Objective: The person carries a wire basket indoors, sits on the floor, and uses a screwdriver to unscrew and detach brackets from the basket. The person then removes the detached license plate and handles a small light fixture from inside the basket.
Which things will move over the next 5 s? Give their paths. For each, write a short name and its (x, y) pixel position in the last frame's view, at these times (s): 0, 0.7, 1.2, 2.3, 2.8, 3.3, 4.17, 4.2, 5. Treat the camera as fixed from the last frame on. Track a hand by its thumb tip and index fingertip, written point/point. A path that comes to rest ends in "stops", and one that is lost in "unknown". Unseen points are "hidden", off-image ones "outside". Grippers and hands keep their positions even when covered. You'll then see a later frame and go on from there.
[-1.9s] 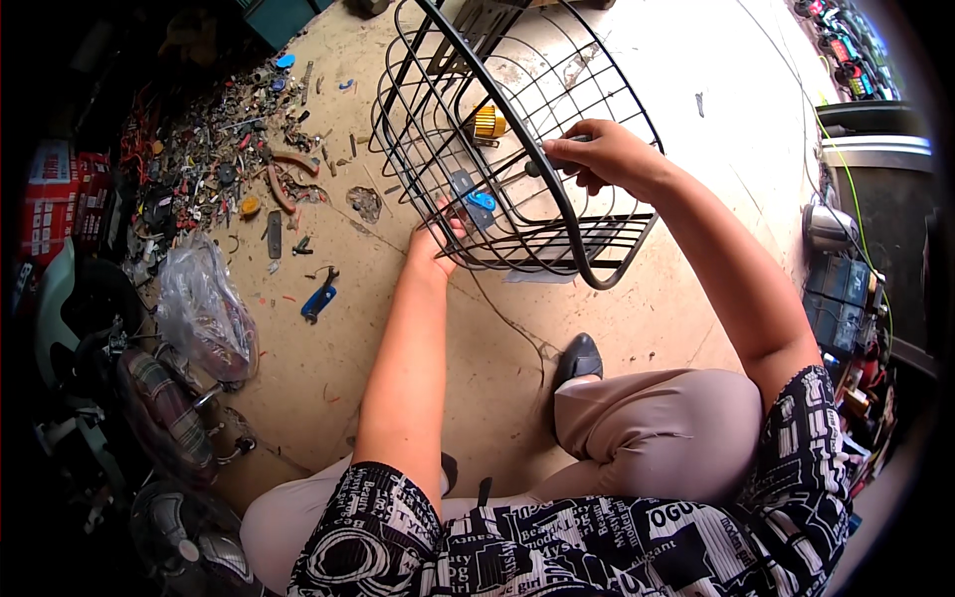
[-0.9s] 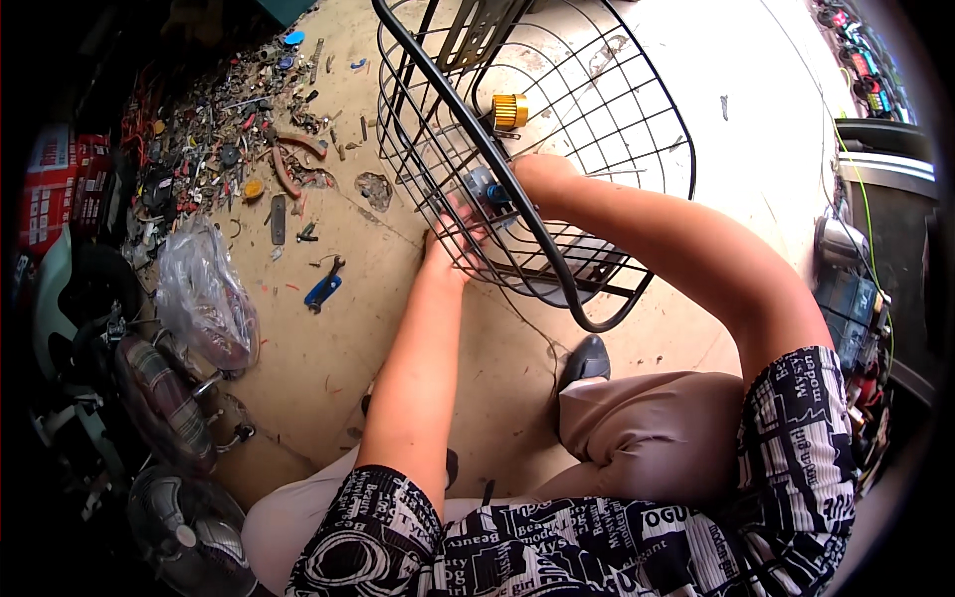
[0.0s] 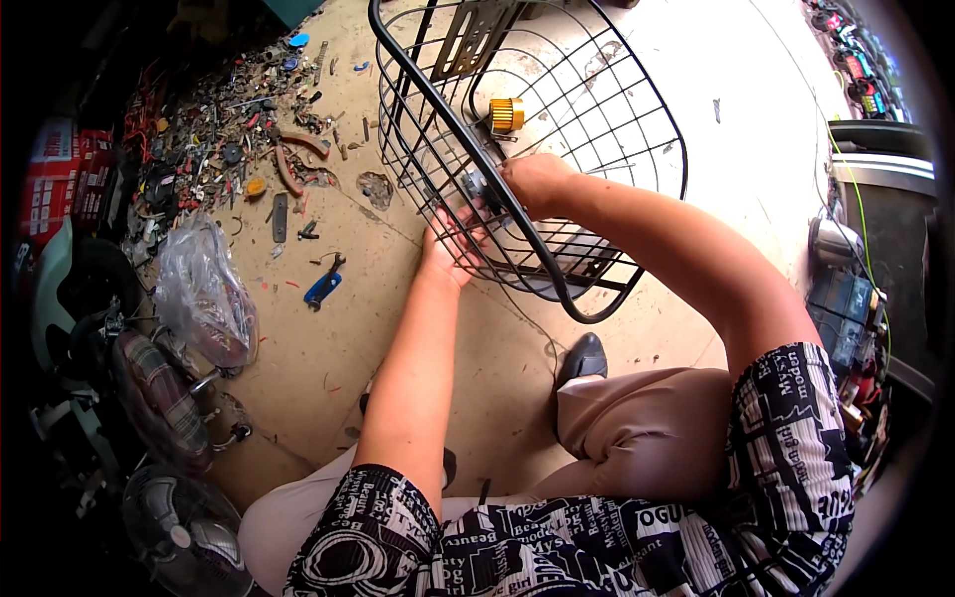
black wire basket: (525, 149) (502, 151) (448, 157) (457, 182) (399, 135) (474, 158) (490, 173) (490, 173) (502, 175)
dark-handled screwdriver: (504, 187) (495, 129) (661, 124) (651, 253) (619, 225) (622, 216) (637, 284) (635, 288) (626, 294)
small metal wrench: hidden hidden hidden hidden hidden hidden (553, 214) (555, 214) (584, 237)
left hand: (449, 200)/(479, 201) (425, 208)/(466, 206) (408, 227)/(444, 226) (337, 262)/(328, 257) (241, 207)/(230, 206) (368, 172)/(354, 161) (553, 222)/(546, 211) (555, 221)/(549, 212) (577, 245)/(582, 228)
right hand: (514, 206)/(511, 195) (514, 136)/(516, 124) (662, 134)/(669, 135) (629, 203)/(627, 211) (619, 164)/(608, 165) (617, 158)/(602, 153) (621, 234)/(618, 240) (618, 239)/(613, 241) (622, 243)/(611, 252)

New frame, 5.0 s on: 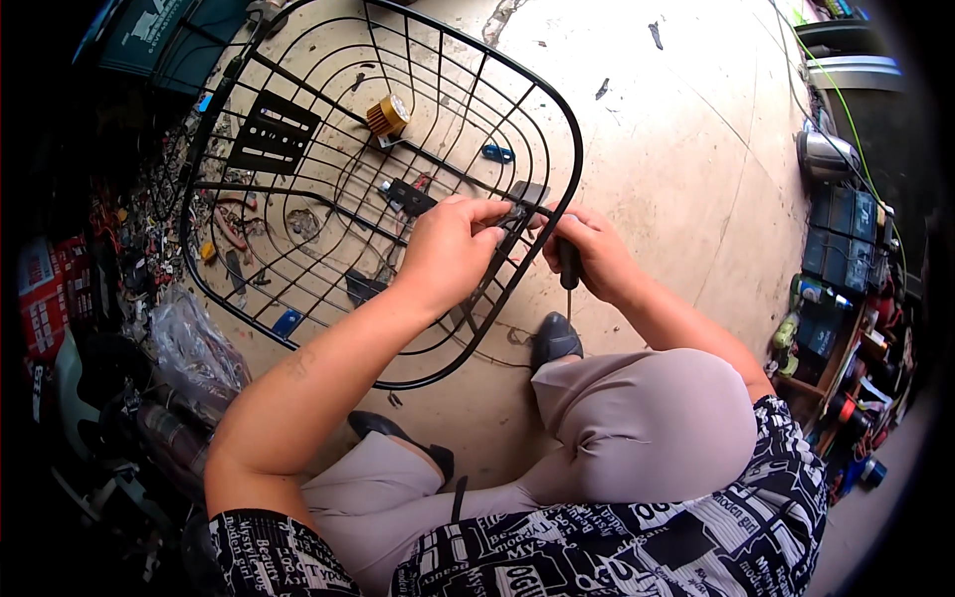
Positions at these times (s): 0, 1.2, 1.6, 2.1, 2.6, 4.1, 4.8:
dark-handled screwdriver: (569, 272) (554, 291) (552, 293) (561, 270) (554, 277) stops
small metal wrench: (504, 218) (508, 236) (510, 237) (508, 236) (503, 231) (498, 198) (496, 193)
left hand: (496, 231)/(502, 208) (496, 249)/(503, 228) (492, 250)/(504, 232) (494, 244)/(507, 231) (493, 239)/(507, 225) (514, 223)/(504, 219) (510, 222)/(501, 222)
right hand: (549, 214)/(540, 227) (540, 222)/(523, 246) (538, 226)/(520, 245) (532, 233)/(520, 235) (531, 220)/(515, 231) (543, 218)/(526, 234) (535, 218)/(525, 235)

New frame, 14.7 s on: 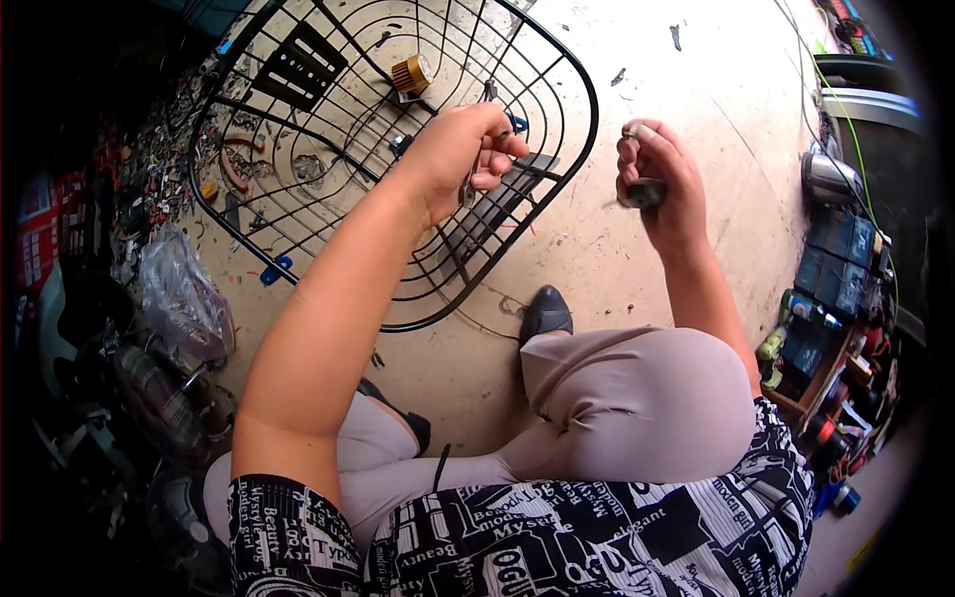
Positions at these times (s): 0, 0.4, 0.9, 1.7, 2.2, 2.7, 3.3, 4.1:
dark-handled screwdriver: (642, 194) (632, 211) (540, 276) (520, 285) (547, 246) hidden hidden hidden
small metal wrench: (477, 149) (474, 145) (457, 207) (457, 223) (476, 177) stops
left hand: (503, 119)/(505, 139) (501, 163)/(502, 179) (461, 230)/(446, 233) (456, 253)/(448, 258) (485, 206)/(478, 213) stops
right hand: (635, 134)/(625, 139) (617, 142)/(606, 188) (506, 257)/(502, 264) (485, 255)/(480, 264) (510, 213)/(507, 219) (504, 205)/(501, 209) (506, 222)/(505, 218) (509, 221)/(509, 216)

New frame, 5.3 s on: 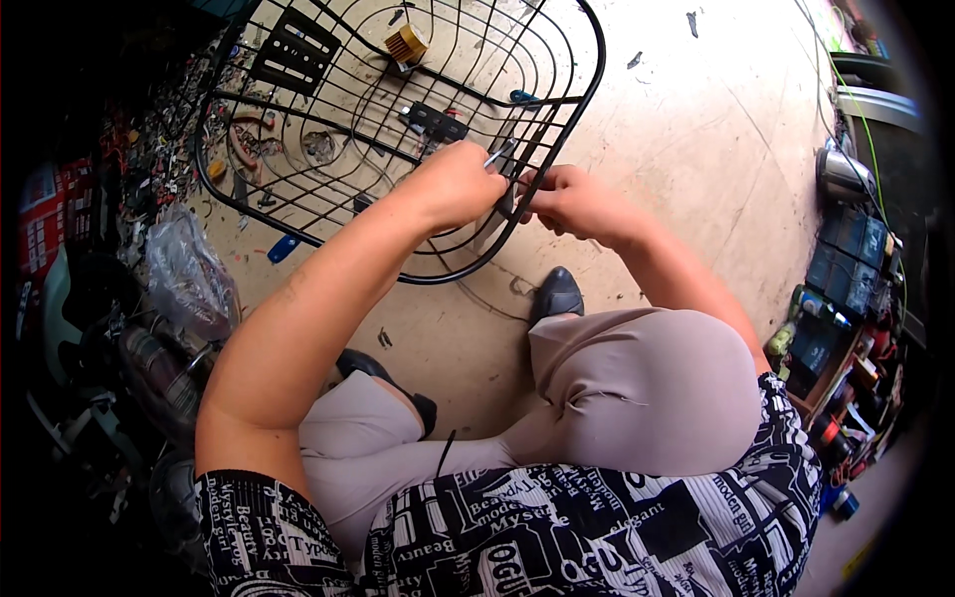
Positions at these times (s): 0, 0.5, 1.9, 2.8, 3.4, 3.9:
dark-handled screwdriver: hidden (585, 207) (578, 213) (572, 221) (565, 234) (572, 225)
right hand: (519, 199)/(524, 215) (532, 161)/(530, 178) (529, 163)/(528, 180) (533, 169)/(527, 187) (527, 183)/(522, 196) (531, 178)/(526, 188)

